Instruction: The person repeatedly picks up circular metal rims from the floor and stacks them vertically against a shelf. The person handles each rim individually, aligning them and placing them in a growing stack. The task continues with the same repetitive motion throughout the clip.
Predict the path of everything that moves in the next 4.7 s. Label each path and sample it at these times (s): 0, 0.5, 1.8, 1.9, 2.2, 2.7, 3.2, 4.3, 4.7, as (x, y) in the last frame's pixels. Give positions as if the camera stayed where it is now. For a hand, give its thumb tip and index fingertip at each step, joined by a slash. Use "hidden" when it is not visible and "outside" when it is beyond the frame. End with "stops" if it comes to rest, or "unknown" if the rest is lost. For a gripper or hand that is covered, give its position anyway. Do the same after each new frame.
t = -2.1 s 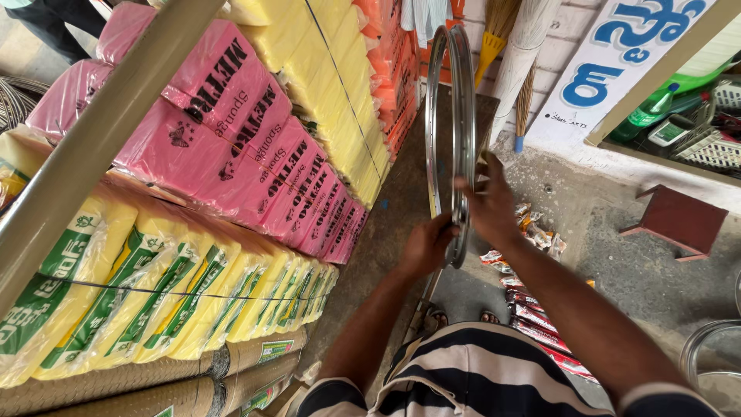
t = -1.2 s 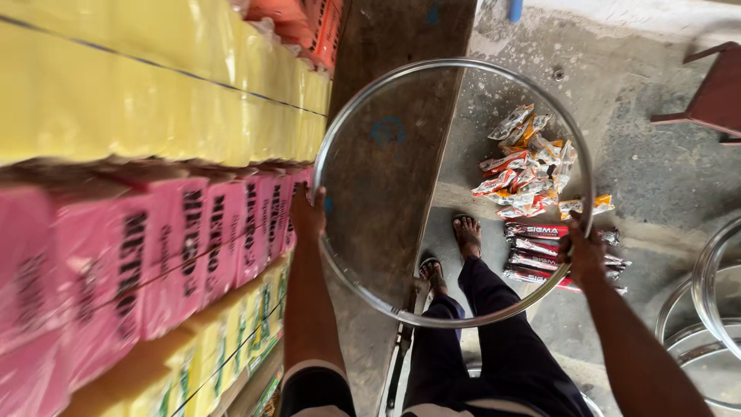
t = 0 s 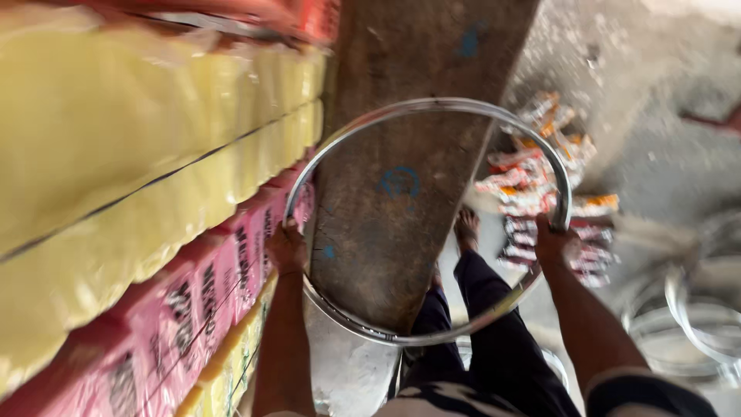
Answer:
bunch of chrome bicycle rims: (427, 221) (420, 210) (524, 284) (519, 343) outside (401, 398) (418, 410) (532, 237) (429, 208)
left hand: (289, 216)/(290, 224) (283, 220)/(285, 229) outside/(505, 391) outside outside outside outside (347, 263)/(332, 252) (284, 194)/(277, 186)
right hand: (538, 211)/(553, 229) (539, 206)/(550, 220) outside/(717, 276) outside/(722, 301) (459, 416)/(434, 381) outside/(464, 399) outside/(457, 410) (681, 307)/(715, 259) (547, 262)/(553, 244)

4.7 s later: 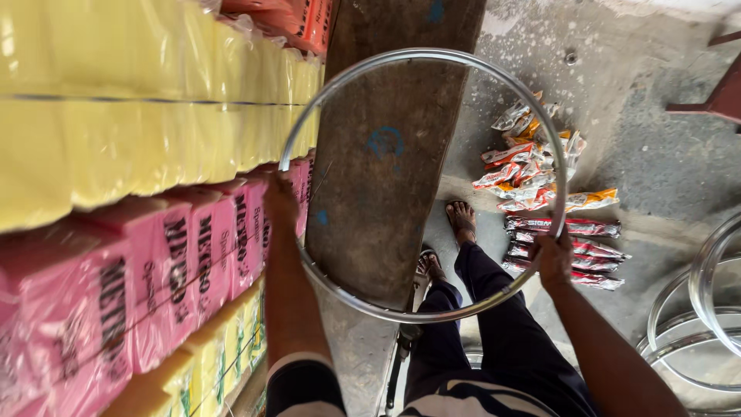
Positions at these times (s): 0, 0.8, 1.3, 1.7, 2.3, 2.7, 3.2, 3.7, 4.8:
bunch of chrome bicycle rims: (424, 185) (408, 185) (400, 170) (400, 187) (409, 182) (482, 171) (415, 329) (414, 333) (420, 348)
left hand: (285, 176)/(279, 170) (274, 190)/(278, 202) (273, 184)/(274, 195) (273, 206)/(276, 215) (287, 204)/(286, 211) (366, 265)/(368, 251) outside outside outside
right hand: (541, 235)/(546, 217) (528, 194)/(530, 207) (521, 196)/(529, 210) (518, 189)/(525, 204) (524, 198)/(534, 202) (639, 193)/(650, 196) (437, 323)/(419, 290) (464, 399)/(473, 371) (458, 408)/(470, 384)

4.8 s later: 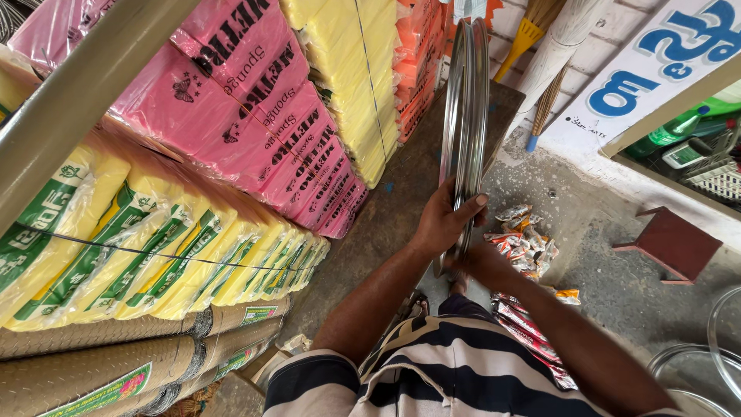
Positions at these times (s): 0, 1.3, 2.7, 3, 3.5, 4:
bunch of chrome bicycle rims: (464, 146) (479, 147) (485, 201) (454, 201) (431, 174) (429, 180)
left hand: (483, 198)/(477, 191) (471, 217)/(466, 217) (382, 177)/(376, 173) (370, 156)/(363, 158) (346, 137)/(340, 151) (347, 143)/(340, 156)
right hand: (446, 268)/(455, 271) (453, 281)/(455, 265) (568, 243)/(580, 233) (542, 249)/(536, 250) (511, 202)/(517, 216) (509, 213)/(509, 225)

